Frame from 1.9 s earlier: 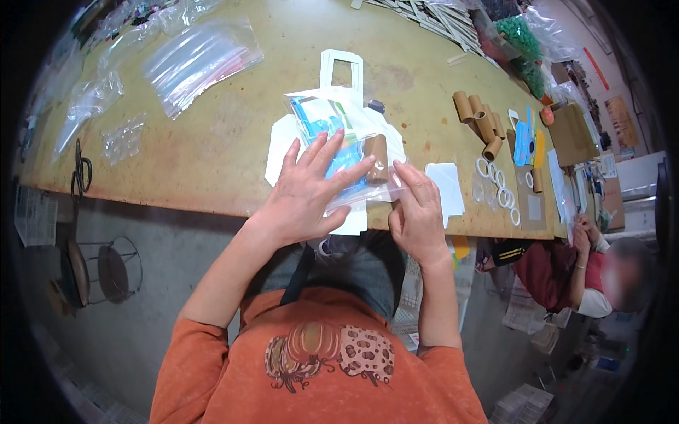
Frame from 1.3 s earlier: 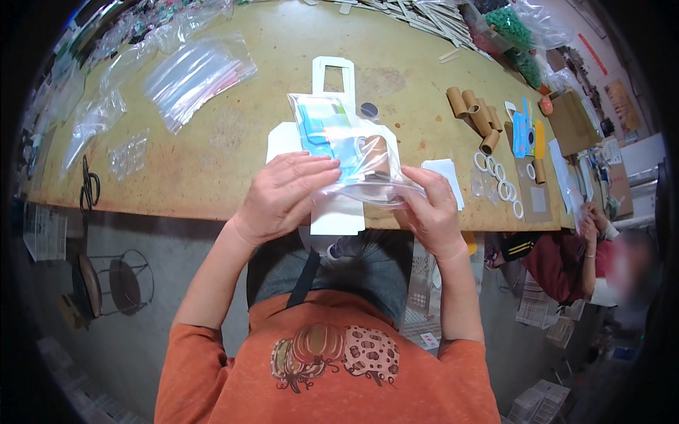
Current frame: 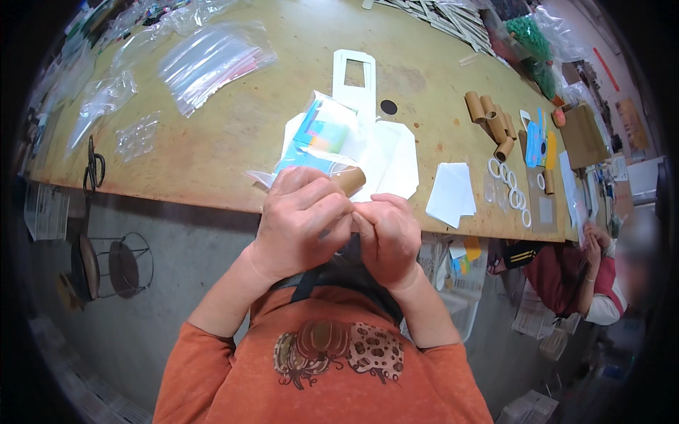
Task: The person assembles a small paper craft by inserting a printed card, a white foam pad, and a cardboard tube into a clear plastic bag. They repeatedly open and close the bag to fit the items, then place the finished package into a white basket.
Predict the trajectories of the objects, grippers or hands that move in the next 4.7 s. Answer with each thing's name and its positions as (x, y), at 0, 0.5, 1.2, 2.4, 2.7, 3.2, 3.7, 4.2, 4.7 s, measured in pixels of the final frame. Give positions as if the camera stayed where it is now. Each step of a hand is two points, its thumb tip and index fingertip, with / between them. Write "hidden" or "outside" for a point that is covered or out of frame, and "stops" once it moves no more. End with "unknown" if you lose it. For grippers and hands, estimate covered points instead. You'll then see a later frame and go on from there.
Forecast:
clear bag filled with craft kit: (321, 146) (346, 170) (407, 238) (459, 266) stops
die-cut printed card: (377, 151) (377, 151) (377, 151) (363, 157) (356, 156) (361, 157) (364, 169) (374, 177) (330, 194)
left hand: (338, 213)/(341, 210) (257, 219)/(263, 212) (365, 316)/(372, 318) (343, 236)/(349, 204) (344, 232)/(352, 204) (357, 232)/(364, 219) (311, 209)/(302, 160) (357, 234)/(346, 163) (333, 213)/(334, 179)
right hand: (353, 213)/(356, 208) (396, 224)/(395, 228) (404, 275)/(392, 244) (429, 257)/(425, 253) (391, 261)/(386, 253) (405, 195)/(377, 181) (373, 204)/(377, 169) (360, 228)/(367, 188) (381, 213)/(390, 197)

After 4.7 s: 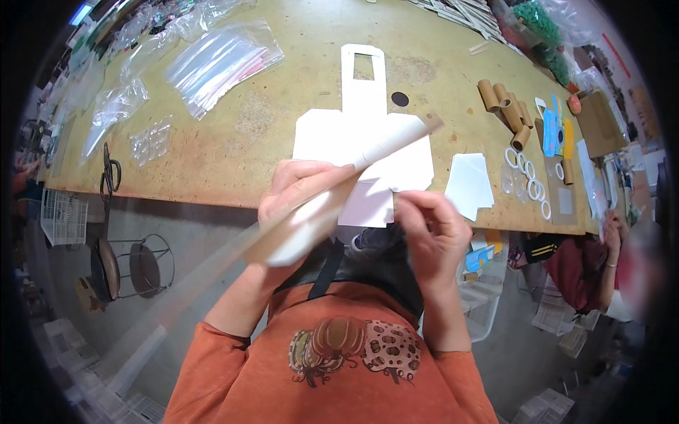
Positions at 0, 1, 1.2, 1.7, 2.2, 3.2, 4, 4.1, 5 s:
die-cut printed card: (337, 189) (369, 159) (374, 180) (371, 206) (373, 207) (371, 191) (407, 185) (399, 183) (389, 175)
clear plastic zip bag: hidden hidden hidden hidden hidden hidden (216, 57) (213, 59) (324, 132)
left hand: (343, 208)/(343, 174) (355, 179)/(343, 146) (359, 197)/(361, 161) (314, 148)/(326, 123) (308, 188)/(340, 146) (386, 216)/(386, 192) (257, 94)/(251, 93) (238, 85)/(231, 85) (350, 147)/(350, 149)
right hand: (394, 207)/(403, 190) (385, 209)/(384, 197) (387, 219)/(392, 179) (388, 240)/(389, 208) (389, 241)/(388, 206) (394, 222)/(392, 203) (425, 203)/(436, 179) (419, 201)/(432, 177) (391, 187)/(408, 163)

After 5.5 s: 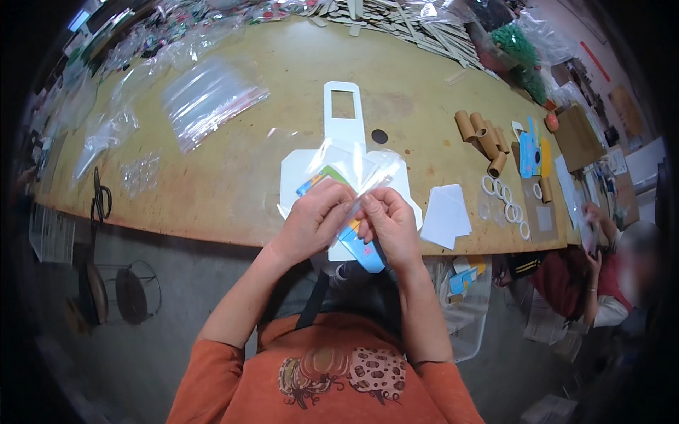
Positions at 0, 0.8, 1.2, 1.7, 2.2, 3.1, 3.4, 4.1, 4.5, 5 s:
die-cut printed card: (355, 226) (346, 213) (347, 212) (358, 217) (364, 224) (372, 208) (369, 206) (367, 209) (392, 204) (399, 228)
clear plastic zip bag: (334, 172) (339, 169) (319, 174) (330, 174) (342, 182) (330, 176) (326, 171) (325, 175) (335, 185) (340, 151)
left hand: (347, 206)/(346, 207) (333, 199)/(332, 201) (324, 226)/(332, 215) (334, 220)/(335, 214) (330, 215)/(330, 210) (336, 217)/(333, 209) (344, 217)/(342, 194) (356, 240)/(357, 218) (350, 233)/(336, 193) (330, 193)/(333, 179)
right hand: (367, 196)/(362, 202) (349, 216)/(352, 223) (364, 208)/(368, 199) (384, 216)/(394, 205) (399, 252)/(398, 247) (378, 237)/(382, 215) (377, 238)/(376, 216) (379, 234)/(373, 217) (402, 226)/(405, 211) (408, 251)/(419, 238)

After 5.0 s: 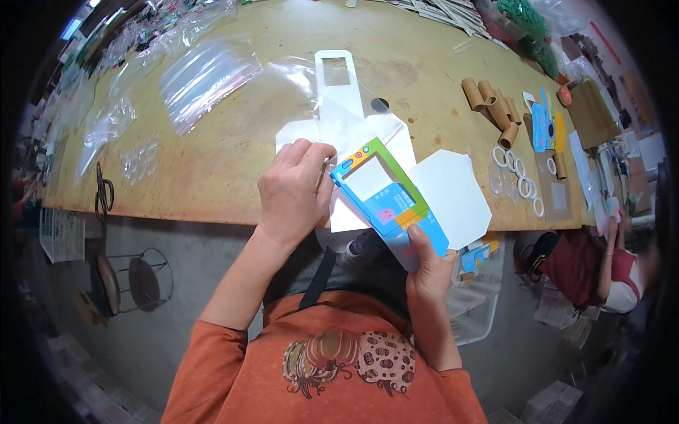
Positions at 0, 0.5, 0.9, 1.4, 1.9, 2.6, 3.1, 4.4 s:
die-cut printed card: (405, 201) (410, 204) (394, 203) (383, 206) (368, 190) (347, 182) (348, 170) (350, 148)
clear plastic zip bag: (334, 119) (325, 131) (338, 130) (311, 130) (319, 148) (332, 156) (338, 147) (357, 151)
left hand: (329, 165)/(330, 150) (342, 173)/(344, 163) (358, 157)/(356, 154) (380, 152)/(378, 151) (360, 190)/(367, 175) (356, 207)/(363, 197) (353, 206)/(367, 196) (342, 193)/(348, 186)
right hand: (414, 226)/(427, 212) (412, 223)/(425, 211) (395, 221)/(407, 208) (370, 226)/(375, 219) (368, 213)/(363, 213) (360, 208)/(348, 215) (361, 220)/(354, 234) (449, 221)/(455, 217)

